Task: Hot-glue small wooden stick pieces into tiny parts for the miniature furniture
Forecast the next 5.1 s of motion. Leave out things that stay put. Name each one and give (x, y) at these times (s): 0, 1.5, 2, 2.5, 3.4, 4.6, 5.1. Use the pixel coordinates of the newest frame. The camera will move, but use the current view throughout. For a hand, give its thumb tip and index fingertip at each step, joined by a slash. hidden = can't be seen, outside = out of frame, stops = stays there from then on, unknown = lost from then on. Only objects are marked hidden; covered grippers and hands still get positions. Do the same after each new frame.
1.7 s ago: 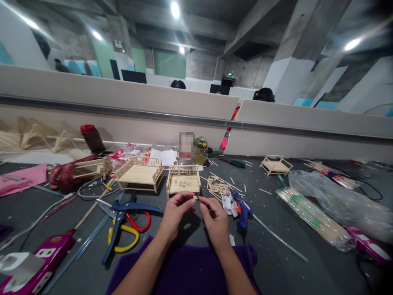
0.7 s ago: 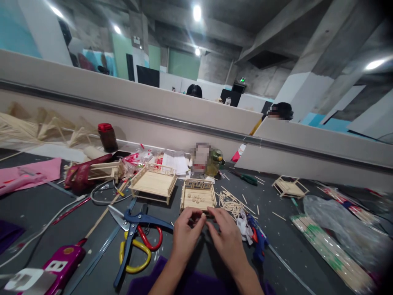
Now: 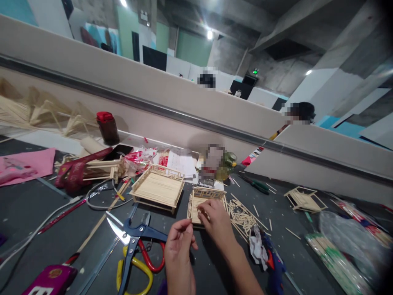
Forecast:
right hand: (202, 212)/(198, 210) outside/(375, 291) unknown

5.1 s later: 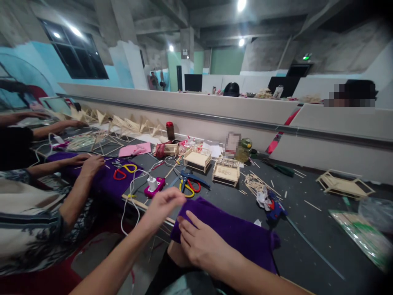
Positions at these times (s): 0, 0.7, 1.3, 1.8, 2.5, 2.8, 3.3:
left hand: (184, 198)/(184, 205) (134, 230)/(137, 237) (130, 220)/(143, 208) (165, 240)/(168, 219) (208, 226)/(214, 212) (206, 211)/(207, 205) (229, 183)/(230, 176)
right hand: (182, 249)/(181, 240) (177, 212)/(179, 188) outside/(80, 274) (139, 222)/(135, 223) (224, 230)/(217, 220) (229, 239)/(225, 226) (285, 200)/(277, 198)

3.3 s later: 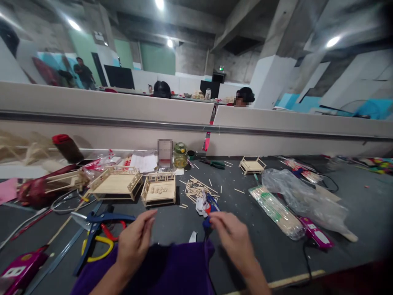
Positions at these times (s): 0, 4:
blue hot glue gun: (211, 210) (208, 201)
left hand: (152, 222)/(155, 210) (187, 221)/(196, 211)
right hand: (213, 221)/(207, 219) (216, 191)/(218, 196)

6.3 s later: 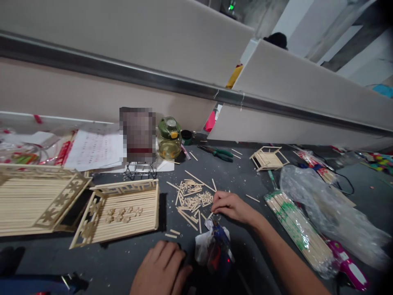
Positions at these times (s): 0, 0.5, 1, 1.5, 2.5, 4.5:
right hand: (213, 209)/(210, 213) (213, 194)/(210, 196) (214, 198)/(212, 201) (208, 186)/(205, 188) (203, 183)/(201, 185) (192, 184)/(190, 185)

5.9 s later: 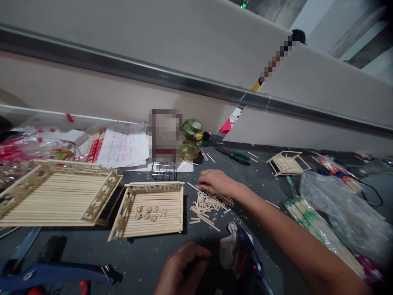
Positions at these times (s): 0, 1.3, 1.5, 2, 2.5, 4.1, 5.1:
left hand: (203, 261)/(211, 260) (205, 263)/(212, 263) (205, 261)/(212, 262) (206, 261)/(212, 263) (206, 262)/(213, 263) (203, 255)/(217, 275) (204, 249)/(209, 248)
right hand: (200, 187)/(201, 188) (204, 180)/(202, 183) (199, 183)/(199, 186) (220, 190)/(215, 192) (224, 199)/(213, 202) outside (233, 206)/(231, 209)

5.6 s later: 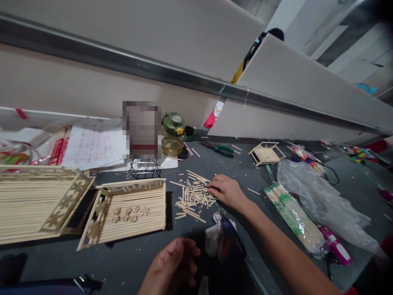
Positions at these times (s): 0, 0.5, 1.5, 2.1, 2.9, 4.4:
short wooden stick piece: hidden (176, 259) (174, 266) (176, 250) hidden (178, 263)
short wooden stick piece: hidden (209, 219) hidden (184, 252) hidden (181, 259)
left hand: (186, 242)/(194, 245) (163, 231)/(193, 228) (155, 237)/(197, 227) (190, 249)/(192, 234) (192, 250)/(194, 243) (187, 245)/(192, 247)
right hand: (208, 189)/(209, 190) (211, 214)/(211, 220) unknown

